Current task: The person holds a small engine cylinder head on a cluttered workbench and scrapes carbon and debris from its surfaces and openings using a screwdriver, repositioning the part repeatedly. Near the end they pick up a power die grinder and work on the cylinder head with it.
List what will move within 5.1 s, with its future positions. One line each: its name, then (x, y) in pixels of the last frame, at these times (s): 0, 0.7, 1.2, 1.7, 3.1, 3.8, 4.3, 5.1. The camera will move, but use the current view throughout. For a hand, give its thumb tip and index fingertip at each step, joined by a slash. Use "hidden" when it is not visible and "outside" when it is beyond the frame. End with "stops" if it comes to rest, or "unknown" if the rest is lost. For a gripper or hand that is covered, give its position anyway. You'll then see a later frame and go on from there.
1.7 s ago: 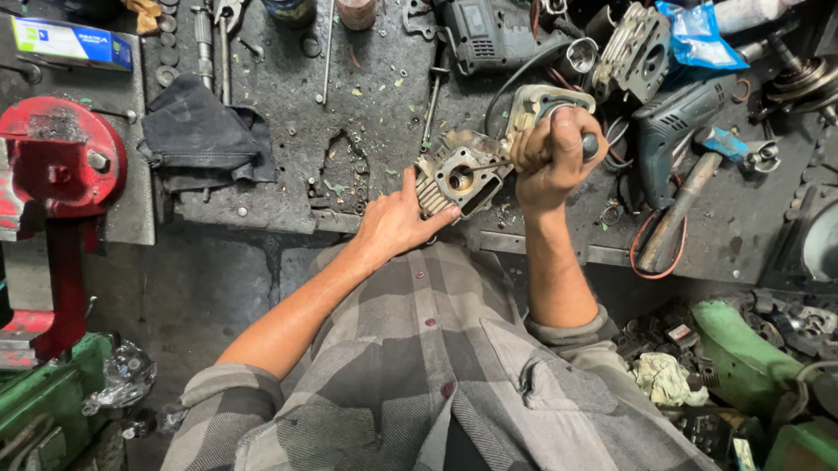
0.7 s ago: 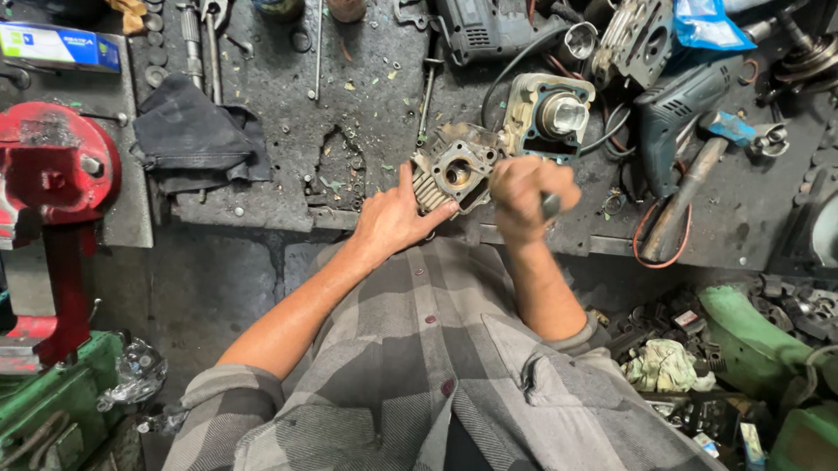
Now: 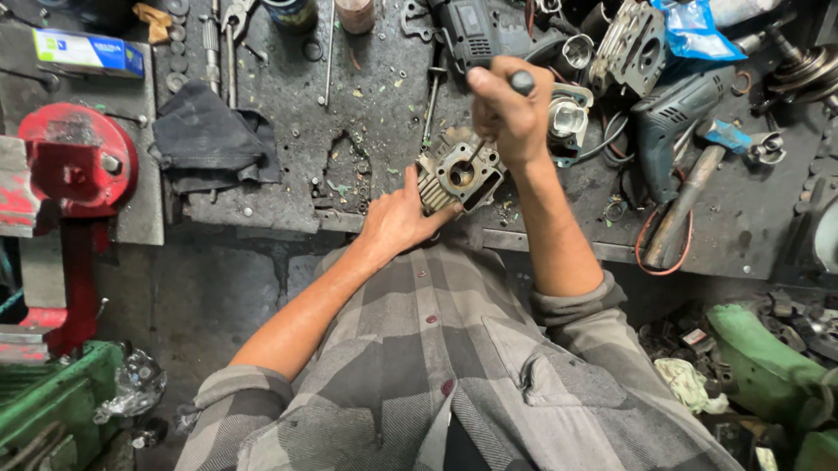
green-handled screwdriver: (494, 127) (539, 168) (536, 184) (533, 174) (534, 180) (481, 119) (534, 165) (529, 181)
right hand: (477, 76)/(503, 111) (599, 124)/(585, 157) (594, 162)/(580, 186) (581, 144)/(572, 167) (605, 171)/(585, 188) (438, 54)/(444, 88) (570, 139)/(577, 161) (582, 176)/(572, 190)

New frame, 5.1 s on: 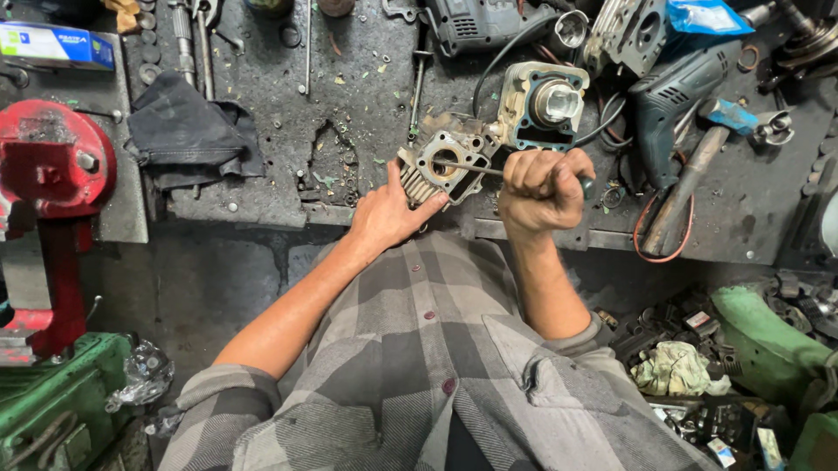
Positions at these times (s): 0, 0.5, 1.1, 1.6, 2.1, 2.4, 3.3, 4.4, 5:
finned metal cylinder head: (445, 161) (446, 161) (433, 179) (442, 163) (443, 162) (444, 163) (443, 167) (313, 206) (330, 194)
green-handled screwdriver: (511, 174) (495, 179) (435, 129) (505, 130) (514, 147) (509, 139) (482, 121) (421, 98) (419, 76)
left hand: (443, 200)/(391, 160) (445, 200)/(390, 161) (443, 202)/(394, 157) (440, 202)/(388, 161) (440, 199)/(388, 158) (441, 201)/(388, 159) (444, 206)/(392, 170) (317, 238)/(284, 216) (342, 211)/(322, 167)
right hand: (566, 168)/(556, 183) (515, 197)/(532, 198) (383, 126)/(431, 137) (498, 98)/(522, 129) (525, 121)/(543, 147) (527, 114)/(535, 130) (477, 66)/(476, 91) (403, 64)/(430, 45) (676, 123)/(755, 107)

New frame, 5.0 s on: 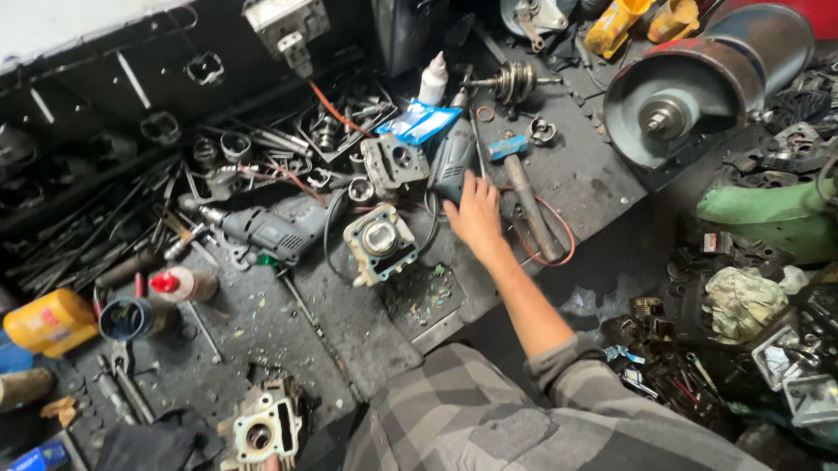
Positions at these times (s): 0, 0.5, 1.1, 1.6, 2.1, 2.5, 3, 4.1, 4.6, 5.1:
finned metal cylinder head: (263, 428) (270, 426) (270, 433) (257, 453) outside (222, 468) (224, 455) (305, 440) (332, 390) (324, 393)
dark gray corded drill with grinding bit: (454, 157) (468, 149) (580, 180) (456, 254) (416, 355) (418, 365) (432, 366) (507, 364) (478, 374) (477, 351)
left hand: (279, 434)/(246, 412) (277, 428)/(240, 407) (279, 448)/(264, 446) outside outside outside outside outside (333, 430)/(282, 406) (321, 433)/(275, 404)
right hand: (443, 200)/(468, 163) (483, 194)/(498, 140) (613, 256)/(584, 228) (519, 325)/(478, 306) (464, 423)/(441, 416) (444, 423)/(424, 414) (441, 423)/(416, 389) (571, 436)/(530, 389) (536, 442)/(506, 401) (538, 428)/(507, 409)

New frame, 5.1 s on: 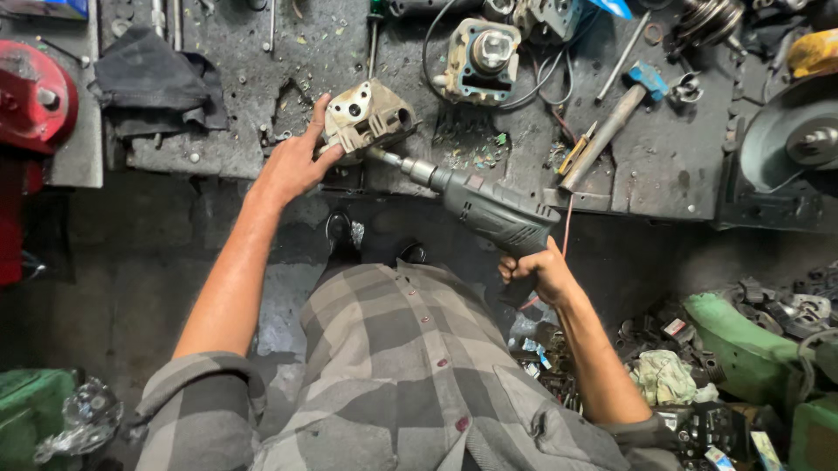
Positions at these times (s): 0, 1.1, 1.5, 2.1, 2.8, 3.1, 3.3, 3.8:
finned metal cylinder head: (368, 118) (369, 123) (375, 115) (373, 105) (373, 103) (375, 106) (379, 104) (386, 114)
dark gray corded drill with grinding bit: (492, 212) (451, 255) (471, 249) (501, 228) (454, 219) (428, 243) (431, 248) (542, 248)
left hand: (342, 149)/(323, 88) (347, 153)/(325, 92) (362, 149)/(324, 95) (361, 142)/(324, 92) (361, 141)/(324, 89) (365, 143)/(327, 93) (369, 142)/(330, 92) (362, 187)/(345, 138)
right hand: (522, 275)/(505, 248) (464, 301)/(482, 259) (481, 307)/(501, 251) (521, 290)/(531, 228) (500, 280)/(487, 200) (465, 306)/(448, 242) (464, 302)/(450, 250) (521, 298)/(565, 262)

